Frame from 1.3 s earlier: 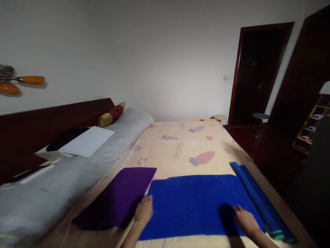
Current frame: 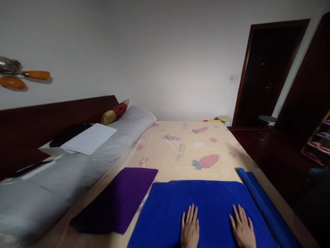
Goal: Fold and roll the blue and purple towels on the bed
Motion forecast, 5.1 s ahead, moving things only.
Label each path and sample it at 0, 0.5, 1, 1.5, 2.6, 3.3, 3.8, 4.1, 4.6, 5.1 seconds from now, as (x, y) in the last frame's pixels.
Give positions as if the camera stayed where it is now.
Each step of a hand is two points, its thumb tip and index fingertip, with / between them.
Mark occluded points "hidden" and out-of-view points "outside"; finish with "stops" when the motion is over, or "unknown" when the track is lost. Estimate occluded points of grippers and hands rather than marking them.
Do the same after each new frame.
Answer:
left hand: (196, 220)/(198, 207) (191, 218)/(191, 205) (149, 224)/(148, 211) (150, 223)/(148, 211) (146, 211)/(148, 207) (158, 186)/(156, 181) (163, 184)/(161, 178) (200, 191)/(202, 181) (160, 185)/(155, 179) (161, 186)/(156, 181)
right hand: (230, 220)/(234, 207) (243, 223)/(247, 210) (243, 223)/(248, 210) (181, 223)/(182, 208) (232, 188)/(236, 181) (233, 188)/(236, 180) (232, 187)/(236, 180) (202, 190)/(201, 182) (232, 186)/(236, 179) (234, 187)/(237, 180)

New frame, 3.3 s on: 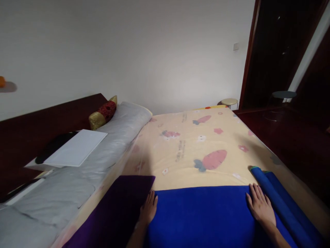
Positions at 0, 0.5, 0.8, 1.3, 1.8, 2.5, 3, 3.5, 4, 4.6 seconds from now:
left hand: (155, 198)/(154, 191) (160, 197)/(158, 188) (206, 203)/(207, 191) (157, 197)/(151, 190) (158, 197)/(153, 191) (154, 224)/(153, 209) (168, 229)/(168, 212) (191, 239)/(193, 221) (151, 242)/(149, 227) (201, 239)/(201, 223)
right hand: (248, 197)/(252, 185) (247, 195)/(252, 185) (208, 202)/(206, 190) (247, 194)/(251, 183) (249, 194)/(253, 183) (257, 222)/(257, 206) (234, 235)/(236, 217) (221, 235)/(220, 219) (264, 244)/(262, 227) (227, 234)/(228, 217)

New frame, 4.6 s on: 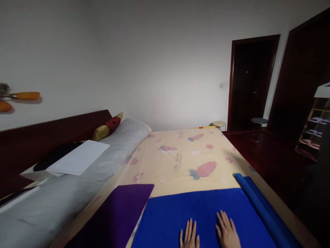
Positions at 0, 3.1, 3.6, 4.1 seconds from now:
blue towel with white tag: (199, 220) (197, 212) (198, 208) (196, 215)
left hand: (196, 236)/(196, 222) (192, 192)/(194, 191) (191, 190)/(194, 191) (163, 180)/(164, 183)

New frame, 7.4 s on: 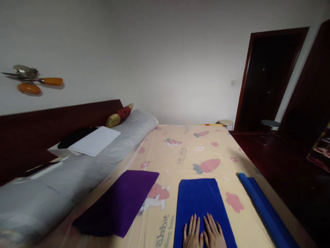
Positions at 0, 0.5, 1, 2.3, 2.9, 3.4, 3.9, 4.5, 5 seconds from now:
left hand: (197, 233)/(199, 218) (185, 229)/(188, 213) (193, 229)/(196, 215) (195, 226)/(198, 212) (196, 198)/(198, 188) (182, 187)/(182, 179) (190, 189)/(190, 180) (197, 217)/(200, 203) (187, 242)/(191, 222)
right hand: (204, 232)/(203, 218) (217, 227)/(216, 214) (201, 228)/(199, 217) (204, 223)/(206, 211) (200, 198)/(199, 189) (212, 189)/(213, 181) (203, 188)/(204, 181) (205, 212)/(204, 203) (225, 231)/(219, 220)

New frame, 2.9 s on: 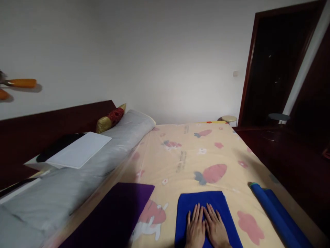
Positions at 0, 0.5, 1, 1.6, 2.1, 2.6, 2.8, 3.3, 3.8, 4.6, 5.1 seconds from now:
blue towel with white tag: (205, 222) (205, 222) (205, 222) (205, 222) (205, 222) (205, 222) (205, 222) (209, 231) stops
left hand: (200, 221)/(202, 207) (182, 205)/(181, 194) (192, 208)/(192, 196) (202, 245)/(205, 226) outside outside outside outside outside outside outside
right hand: (205, 221)/(203, 208) (219, 206)/(220, 194) (208, 206)/(209, 195) (212, 238)/(210, 225) outside outside outside unknown

